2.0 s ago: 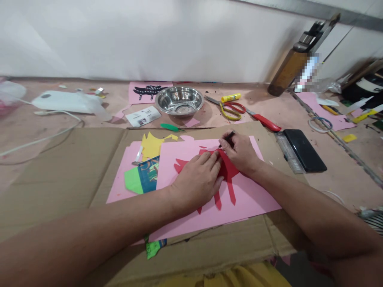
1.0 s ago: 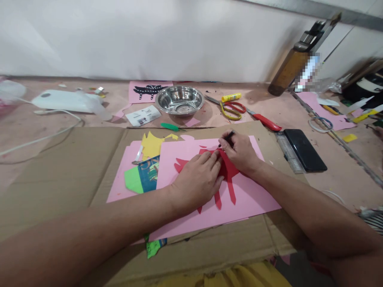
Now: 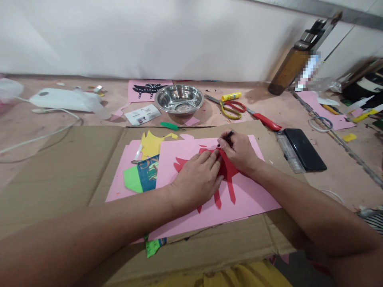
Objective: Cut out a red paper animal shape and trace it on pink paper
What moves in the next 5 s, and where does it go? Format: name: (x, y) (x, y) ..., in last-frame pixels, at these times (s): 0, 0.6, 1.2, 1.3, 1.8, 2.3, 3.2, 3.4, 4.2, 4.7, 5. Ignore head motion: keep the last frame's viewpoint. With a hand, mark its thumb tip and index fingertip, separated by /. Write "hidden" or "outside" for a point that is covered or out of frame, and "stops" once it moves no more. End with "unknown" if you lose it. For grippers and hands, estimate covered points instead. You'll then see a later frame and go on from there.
black pen: (226, 138) (225, 139) (224, 139) (224, 139) (224, 139) (224, 139) (225, 139) (224, 139) (219, 136) stops
left hand: (222, 173)/(222, 160) (222, 173)/(221, 160) (222, 173)/(221, 161) (221, 174)/(221, 162) (221, 174)/(221, 161) (222, 174)/(220, 160) (214, 174)/(214, 164) (213, 174)/(213, 164) (214, 175)/(213, 167) stops

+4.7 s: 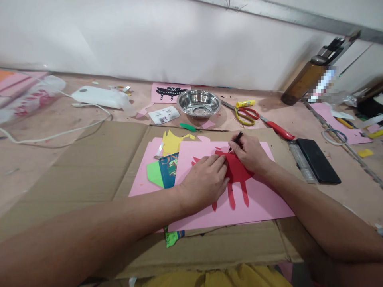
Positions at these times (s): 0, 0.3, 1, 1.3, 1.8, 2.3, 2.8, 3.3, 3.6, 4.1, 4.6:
left hand: (229, 177)/(227, 169) (228, 176)/(227, 169) (228, 177)/(227, 168) (228, 177)/(226, 169) (228, 177)/(226, 170) (228, 177)/(226, 169) (227, 177)/(225, 165) (227, 177)/(224, 164) stops
right hand: (231, 142)/(232, 146) (230, 143)/(231, 146) (229, 144)/(229, 146) (228, 143)/(228, 146) stops

